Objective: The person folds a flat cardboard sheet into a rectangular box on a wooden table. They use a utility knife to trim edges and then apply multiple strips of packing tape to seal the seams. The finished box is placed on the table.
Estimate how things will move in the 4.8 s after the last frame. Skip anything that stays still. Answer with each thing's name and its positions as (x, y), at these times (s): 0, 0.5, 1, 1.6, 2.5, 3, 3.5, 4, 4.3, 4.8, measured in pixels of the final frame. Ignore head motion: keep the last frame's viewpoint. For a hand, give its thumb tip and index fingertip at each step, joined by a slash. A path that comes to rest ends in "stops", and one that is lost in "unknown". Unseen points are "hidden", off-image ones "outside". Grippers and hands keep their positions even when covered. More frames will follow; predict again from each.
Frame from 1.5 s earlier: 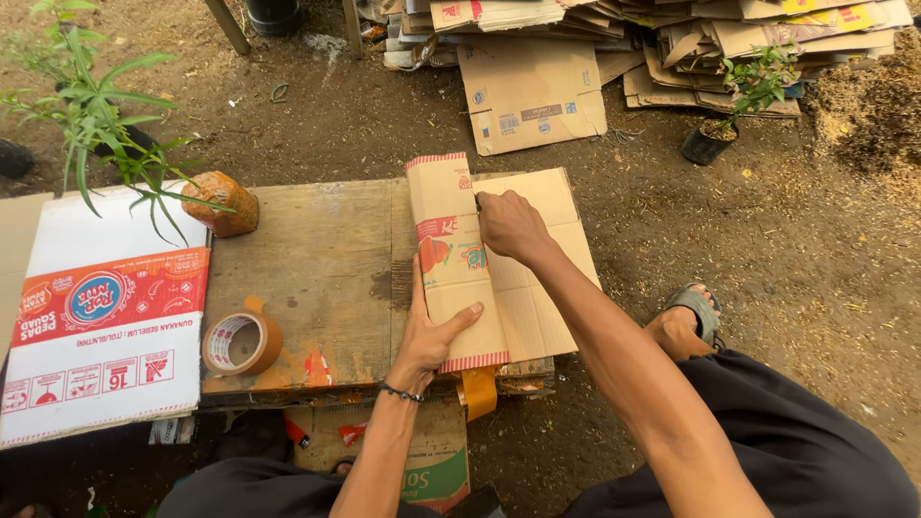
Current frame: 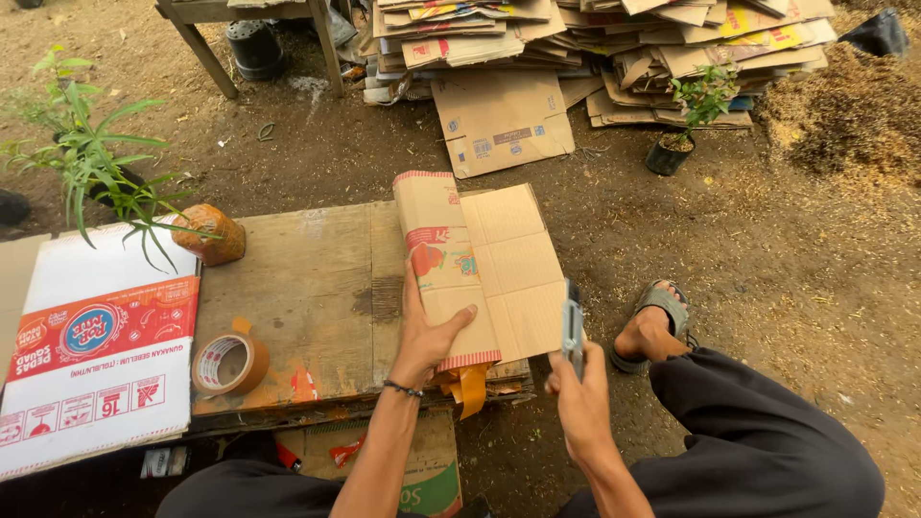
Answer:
folded printed cardboard sheet: (458, 270) (485, 274) (488, 280) (482, 280) (432, 286) (435, 291) stops
utility knife: (571, 325) (532, 315) (570, 292) (530, 292) (472, 304) (468, 310) (465, 233) (447, 219) (447, 228) (468, 336)
left hand: (472, 311)/(407, 260) (523, 313)/(464, 259) (500, 287)/(484, 266) (483, 317)/(449, 284) (443, 343)/(400, 298) (450, 316)/(388, 279) (444, 316)/(387, 277) stops
right hand: (555, 354)/(559, 345) (531, 324)/(525, 323) (553, 305)/(555, 299) (505, 310)/(512, 297) (460, 313)/(447, 330) (461, 325)/(451, 338) (474, 256)/(482, 252) (457, 231)/(459, 230) (455, 242)/(459, 239) (482, 358)/(479, 332)

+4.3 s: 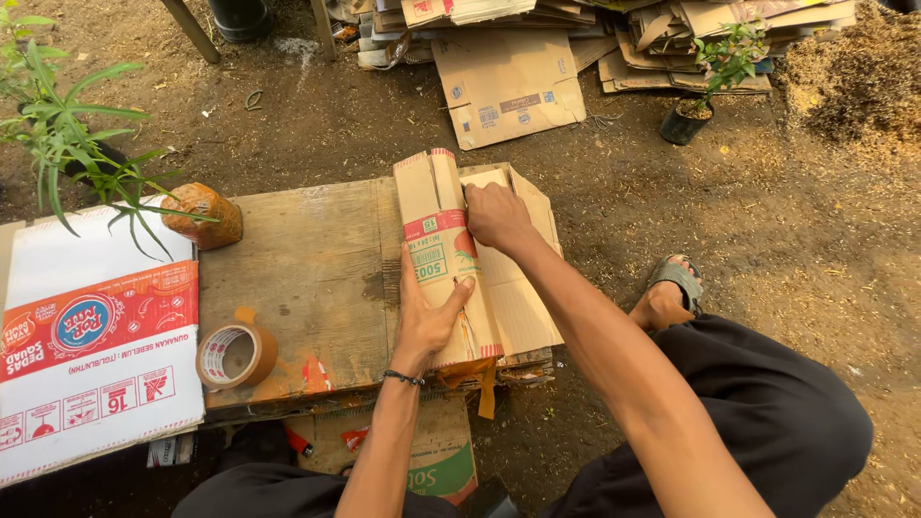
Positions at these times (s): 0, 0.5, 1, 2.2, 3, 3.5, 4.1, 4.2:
folded printed cardboard sheet: (450, 256) (453, 259) (457, 257) (513, 250) (510, 246) (520, 239) (509, 243) (510, 243)
utility knife: (465, 191) (494, 304) (543, 380) (553, 286) (549, 278) (564, 265) (560, 276) (561, 274)
left hand: (469, 285)/(403, 245) (469, 287)/(403, 244) (475, 277)/(400, 233) (497, 266)/(454, 229) (502, 287)/(476, 254) (517, 270)/(489, 247) (510, 281)/(512, 260) (504, 281)/(513, 260)
right hand: (474, 206)/(477, 203) (511, 325)/(505, 299) (559, 403)/(561, 378) (529, 302)/(530, 288) (535, 293)/(520, 299) (567, 286)/(533, 283) (548, 293)/(537, 278) (543, 293)/(540, 271)

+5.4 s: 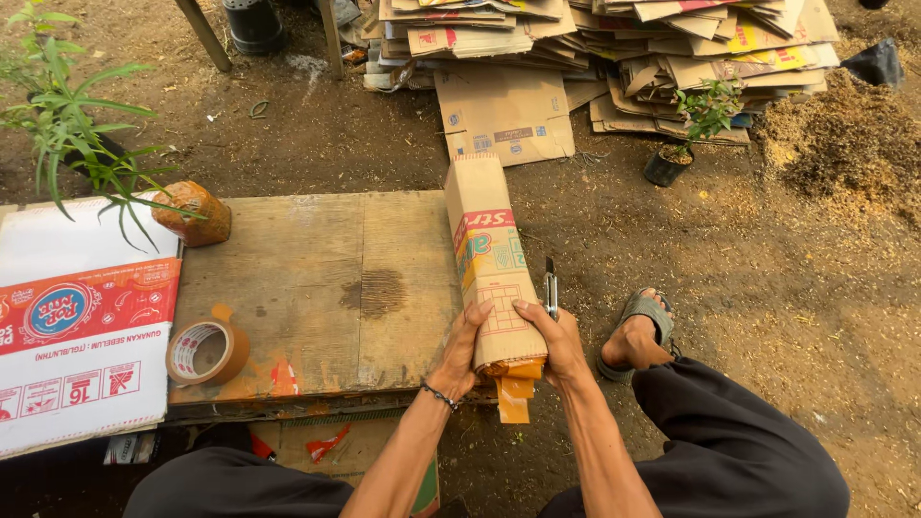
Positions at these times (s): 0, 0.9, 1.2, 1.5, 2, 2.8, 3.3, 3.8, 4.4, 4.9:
folded printed cardboard sheet: (494, 259) (433, 271) (437, 273) (420, 278) stops
utility knife: (550, 289) (475, 295) (475, 298) (456, 305) (466, 291) (469, 220) (446, 237) (456, 227) (468, 252) (436, 251)
left hand: (487, 300)/(504, 291) (404, 313)/(438, 304) (420, 314)/(413, 337) (430, 291)/(413, 277) (435, 289)/(406, 270) (433, 291)/(388, 258) (442, 306)/(395, 262) (438, 308)/(387, 268) (437, 305)/(401, 274) (437, 304)/(401, 273)
right hand: (522, 305)/(509, 309) (443, 313)/(438, 318) (458, 313)/(446, 328) (428, 330)/(443, 341) (436, 307)/(449, 278) (452, 233)/(450, 237) (414, 257)/(418, 237) (453, 229)/(435, 238) (450, 269)/(458, 268) (440, 277)/(449, 249)

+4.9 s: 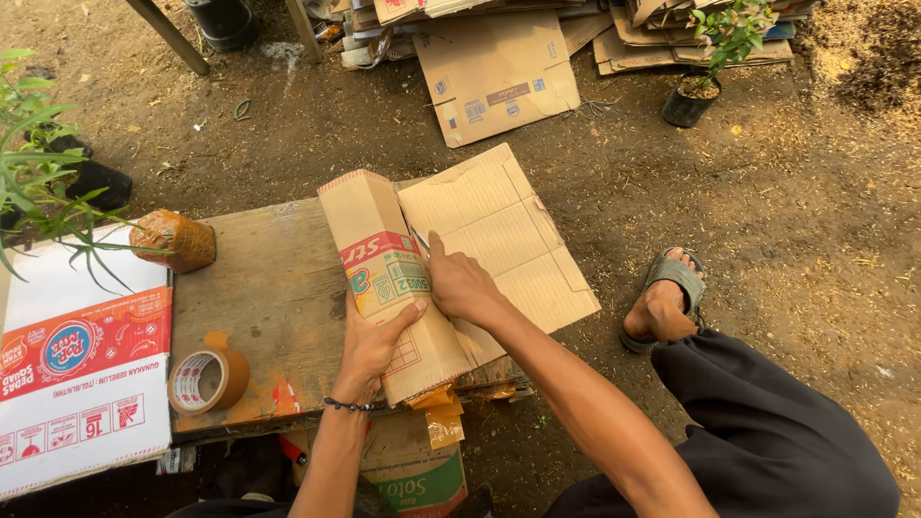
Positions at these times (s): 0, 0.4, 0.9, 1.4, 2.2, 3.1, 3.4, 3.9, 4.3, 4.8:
folded printed cardboard sheet: (403, 282) (402, 279) (400, 280) (403, 282) (422, 273) (464, 253) (434, 261) (424, 271) stops
utility knife: (423, 243) (424, 251) (434, 272) (470, 343) (469, 307) (511, 249) (478, 265) (458, 232) (453, 219) (453, 219)
left hand: (423, 307)/(384, 276) (421, 303)/(380, 267) (421, 302)/(381, 268) (425, 300)/(383, 265) (379, 266)/(376, 256) (461, 287)/(422, 252) (418, 288)/(402, 258) (397, 233)/(405, 216) (396, 213)/(382, 203) (392, 188)/(405, 207)
right hand: (431, 271)/(439, 239) (438, 274)/(436, 250) (454, 300)/(446, 267) (490, 360)/(481, 335) (428, 351)/(459, 299) (493, 266)/(483, 275) (454, 284)/(447, 292) (437, 256)/(435, 258) (427, 229)/(422, 239) (432, 231)/(425, 235)

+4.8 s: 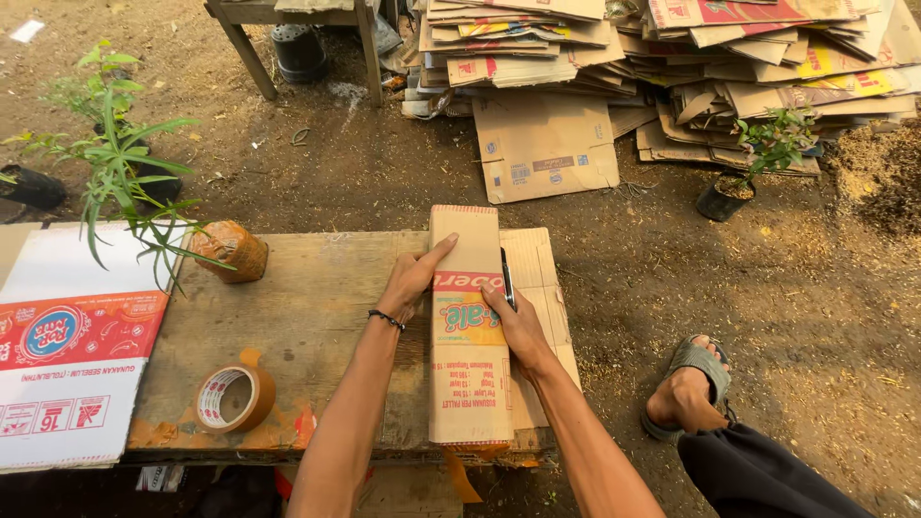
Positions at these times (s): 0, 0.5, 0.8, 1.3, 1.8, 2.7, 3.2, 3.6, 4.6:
folded printed cardboard sheet: (471, 322) (468, 324) (466, 322) (471, 311) (471, 310) (456, 318) (457, 329) stops
utility knife: (507, 279) (505, 281) (503, 278) (512, 274) (512, 273) (490, 279) (505, 235) (489, 241) hidden
left hand: (453, 240)/(456, 259) (447, 236)/(468, 248) (447, 238)/(469, 244) (461, 230)/(432, 270) (453, 267)/(450, 258) (459, 280)/(415, 232) (457, 289)/(413, 243) (450, 293)/(410, 248) (459, 294)/(406, 247)
right hand: (486, 287)/(474, 289) (485, 291)/(475, 292) (482, 288)/(472, 290) (493, 281)/(481, 289) (491, 278)/(481, 285) (493, 270)/(470, 285) (504, 252)/(504, 261) (486, 248)/(487, 259) (482, 268)/(481, 248)

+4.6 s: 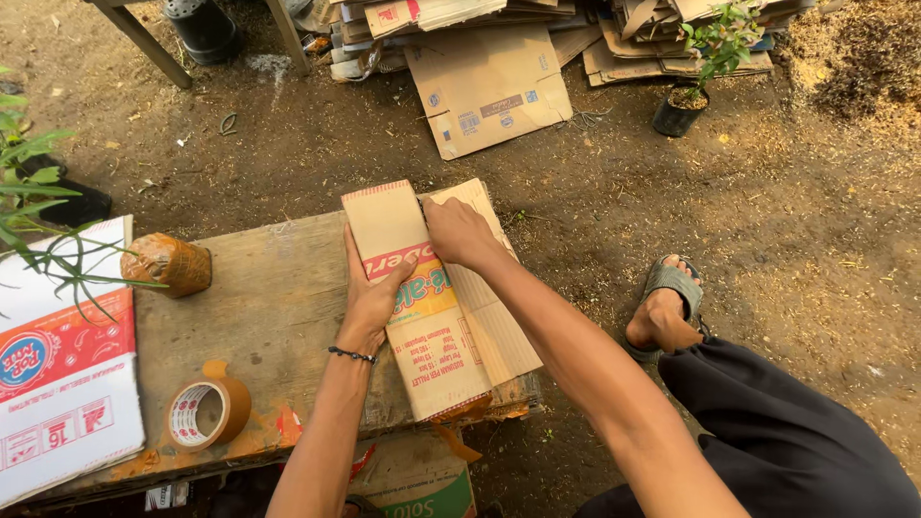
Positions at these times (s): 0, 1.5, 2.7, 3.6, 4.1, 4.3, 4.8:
utility knife: hidden (514, 356) hidden (535, 421) (564, 318) (577, 296) (577, 332)
right hand: (436, 229)/(432, 208) (543, 398)/(532, 352) (498, 366)/(481, 323) (547, 453)/(548, 427) (527, 338)/(534, 342) (537, 308)/(542, 313) (531, 340)/(533, 355)

